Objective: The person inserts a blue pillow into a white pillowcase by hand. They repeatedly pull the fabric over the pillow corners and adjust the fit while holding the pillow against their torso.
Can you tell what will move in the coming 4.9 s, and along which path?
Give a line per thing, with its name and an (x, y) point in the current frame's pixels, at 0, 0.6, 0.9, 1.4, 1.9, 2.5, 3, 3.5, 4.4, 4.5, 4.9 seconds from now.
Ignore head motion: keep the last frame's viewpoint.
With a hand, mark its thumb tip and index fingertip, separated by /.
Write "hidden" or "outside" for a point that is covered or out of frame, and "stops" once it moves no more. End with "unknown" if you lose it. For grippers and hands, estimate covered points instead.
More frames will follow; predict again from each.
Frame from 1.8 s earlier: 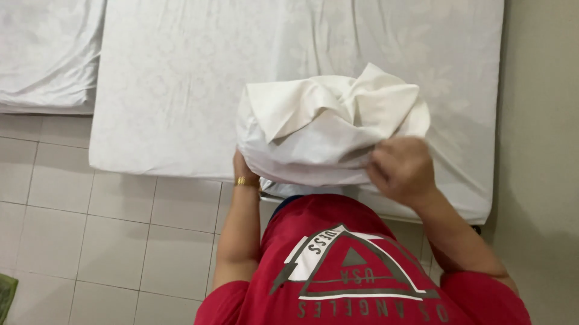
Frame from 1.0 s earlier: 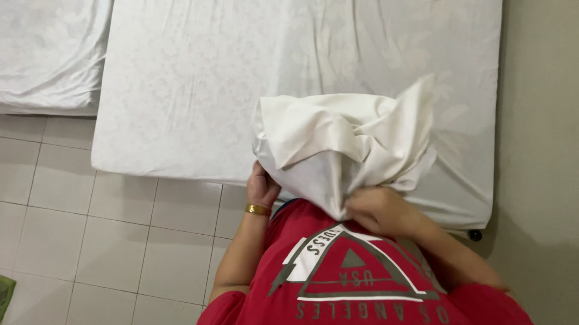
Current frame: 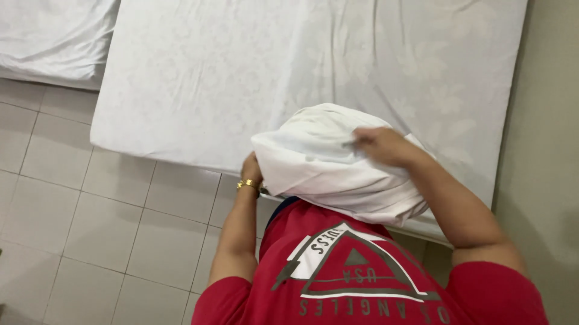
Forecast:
white pillowcase: (337, 164) (367, 164) (382, 161) (375, 140) (372, 109) (383, 108) (379, 117) (396, 129) (377, 167) (367, 171) (366, 170)
blue pillow with Z pattern: hidden hidden hidden hidden (346, 172) (338, 170) (330, 173) (320, 174) hidden hidden hidden
left hand: (272, 159)/(269, 154) (295, 154)/(300, 127) (308, 156)/(310, 150) (303, 164)/(298, 157) (316, 150)/(311, 139) (323, 146)/(323, 128) (316, 160)/(311, 151) (301, 150)/(295, 153) (308, 113)/(301, 117) (303, 135)/(299, 137) (287, 151)/(287, 140)
right hand: (360, 146)/(355, 140) (399, 118)/(401, 115) (458, 136)/(459, 130) (368, 194)/(370, 168) (391, 133)/(394, 129) (370, 191)/(367, 185) (364, 120)/(367, 117) (429, 112)/(425, 107) (404, 196)/(403, 191) (401, 197)/(400, 191) (439, 184)/(456, 167)

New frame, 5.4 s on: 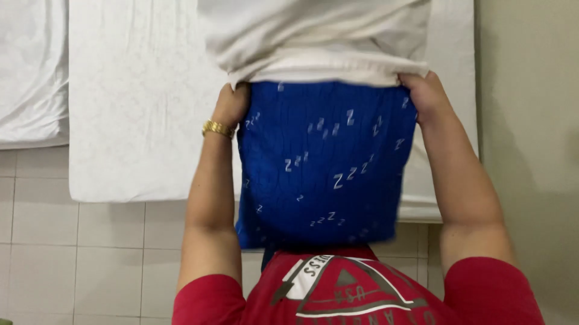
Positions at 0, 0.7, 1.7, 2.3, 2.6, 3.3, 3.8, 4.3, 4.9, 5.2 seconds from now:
white pillowcase: (318, 36) (302, 103) (271, 110) (266, 107) (268, 105) (260, 107) (266, 111) (270, 111) (290, 119) (268, 118)
blue pillow with Z pattern: (324, 158) (321, 188) (314, 181) (313, 199) (315, 210) (323, 225) (321, 238) (327, 244) (330, 230) (330, 220)
left hand: (244, 85)/(247, 100) (264, 141)/(270, 119) (276, 152)/(267, 144) (304, 179)/(304, 186) (324, 193)/(311, 196) (328, 197)/(319, 196) (274, 172)/(270, 164) (310, 168)/(308, 160) (359, 215)/(355, 212) (325, 191)/(316, 193)
right hand: (398, 76)/(394, 69) (340, 137)/(338, 133) (344, 178)/(342, 174) (345, 134)/(347, 118) (328, 107)/(317, 80) (330, 107)/(329, 111) (336, 158)/(335, 159) (349, 117)/(346, 117) (320, 72)/(320, 72) (361, 150)/(340, 133)

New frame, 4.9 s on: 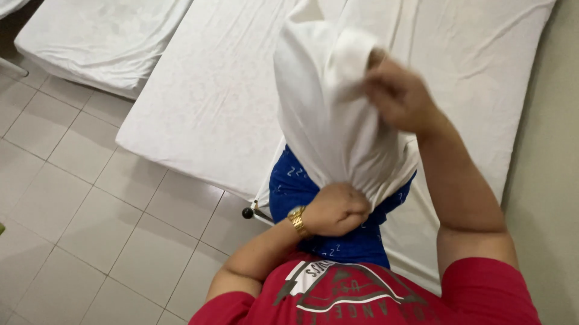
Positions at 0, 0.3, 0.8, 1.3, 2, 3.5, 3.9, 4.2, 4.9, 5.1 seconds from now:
white pillowcase: (337, 110) (317, 110) (317, 107) (332, 114) (341, 110) (335, 137) (341, 137) (356, 107) (303, 98) (265, 87)
blue pillow with Z pattern: (333, 217) (335, 217) (329, 222) (330, 234) (322, 220) (342, 236) (343, 234) (334, 211) (311, 199) (318, 171)
left hand: (362, 217)/(360, 215) (340, 189)/(331, 190) (352, 181)/(341, 168) (359, 201)/(354, 200) (310, 132)/(310, 128) (354, 220)/(352, 207) (342, 224)/(340, 218) (339, 165)/(332, 136) (314, 164)/(318, 153) (280, 132)/(278, 122)
right hand: (373, 81)/(373, 81) (383, 166)/(371, 142) (368, 147)/(369, 129) (366, 173)/(380, 152) (361, 174)/(367, 170) (355, 179)/(355, 173) (397, 151)/(394, 144) (397, 144)/(393, 133) (335, 203)/(332, 197) (363, 178)/(359, 175)

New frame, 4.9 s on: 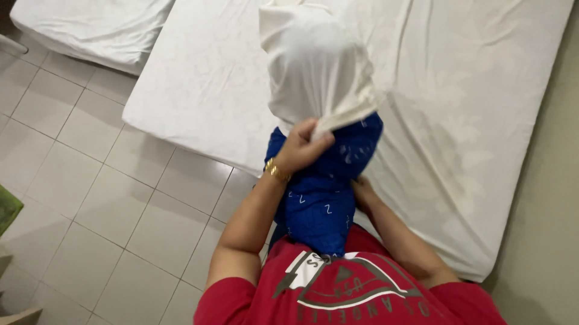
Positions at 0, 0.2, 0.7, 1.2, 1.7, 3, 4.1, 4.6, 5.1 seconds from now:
white pillowcase: (318, 68) (276, 58) (311, 104) (315, 118) (312, 99) (375, 146) (383, 175) (383, 178) (393, 196)
blue pillow with Z pattern: (324, 176) (332, 148) (313, 176) (319, 192) (319, 183) (303, 218) (294, 170) (307, 157) (319, 145)
left hand: (330, 139)/(334, 128) (293, 107)/(290, 96) (278, 149)/(265, 138) (315, 169)/(313, 173) (313, 166)/(311, 167) (322, 146)/(315, 131) (291, 142)/(298, 146) (316, 151)/(315, 151) (313, 167)/(311, 171)
right hand: (347, 180)/(343, 175) (378, 154)/(373, 152) (322, 198)/(328, 197) (334, 165)/(342, 141) (331, 160)/(337, 145) (368, 164)/(370, 150) (397, 177)/(403, 162) (392, 182)/(396, 175) (411, 185)/(418, 191)

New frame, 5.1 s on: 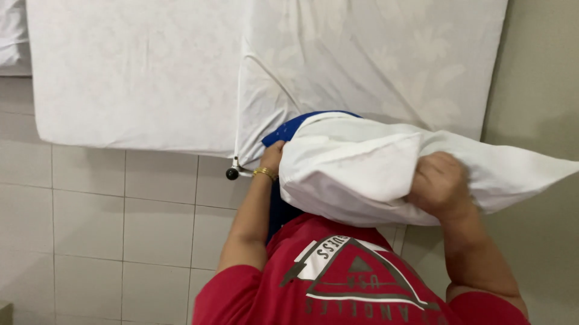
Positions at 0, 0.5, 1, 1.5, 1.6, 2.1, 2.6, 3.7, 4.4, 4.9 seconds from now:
white pillowcase: (385, 170) (399, 174) (395, 164) (396, 125) (397, 121) (393, 110) (392, 133) (396, 138) (389, 153) (393, 155)
blue pillow with Z pattern: (289, 129) (301, 121) (321, 111) (281, 126) (280, 124) hidden hidden (277, 153) (272, 162) hidden
left hand: (289, 145)/(288, 148) (329, 134)/(329, 140) (312, 117)/(306, 128) (299, 130)/(304, 136) (301, 126)/(300, 135) (319, 143)/(290, 109) (292, 140)/(294, 123) (306, 159)/(305, 150) (318, 184)/(319, 172) (296, 128)/(291, 131)
right hand: (408, 172)/(418, 180) (373, 208)/(370, 181) (401, 174)/(411, 157) (400, 120)/(406, 107) (399, 119)/(412, 104) (361, 136)/(371, 109) (411, 148)/(425, 108) (362, 158)/(359, 147) (377, 173)/(379, 146) (389, 170)/(393, 159)

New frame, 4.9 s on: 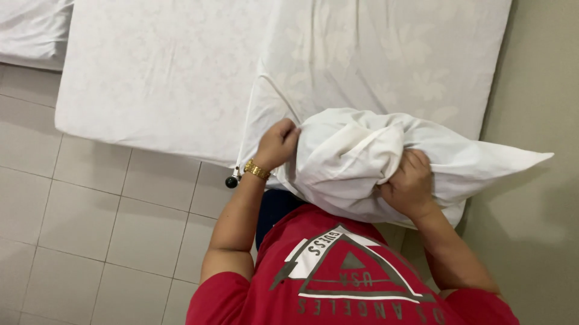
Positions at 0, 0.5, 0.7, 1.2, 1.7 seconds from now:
white pillowcase: (385, 164) (373, 142) (365, 124) (345, 44) (315, 86)
blue pillow with Z pattern: hidden hidden hidden (342, 153) (322, 172)
left hand: (300, 132)/(295, 136) (283, 124)/(285, 131) (279, 126)/(282, 125) (294, 114)/(289, 87) (295, 138)/(288, 124)
right hand: (379, 177)/(384, 166) (436, 151)/(467, 133) (456, 150)/(457, 145) (407, 90)/(391, 90) (351, 135)/(354, 126)

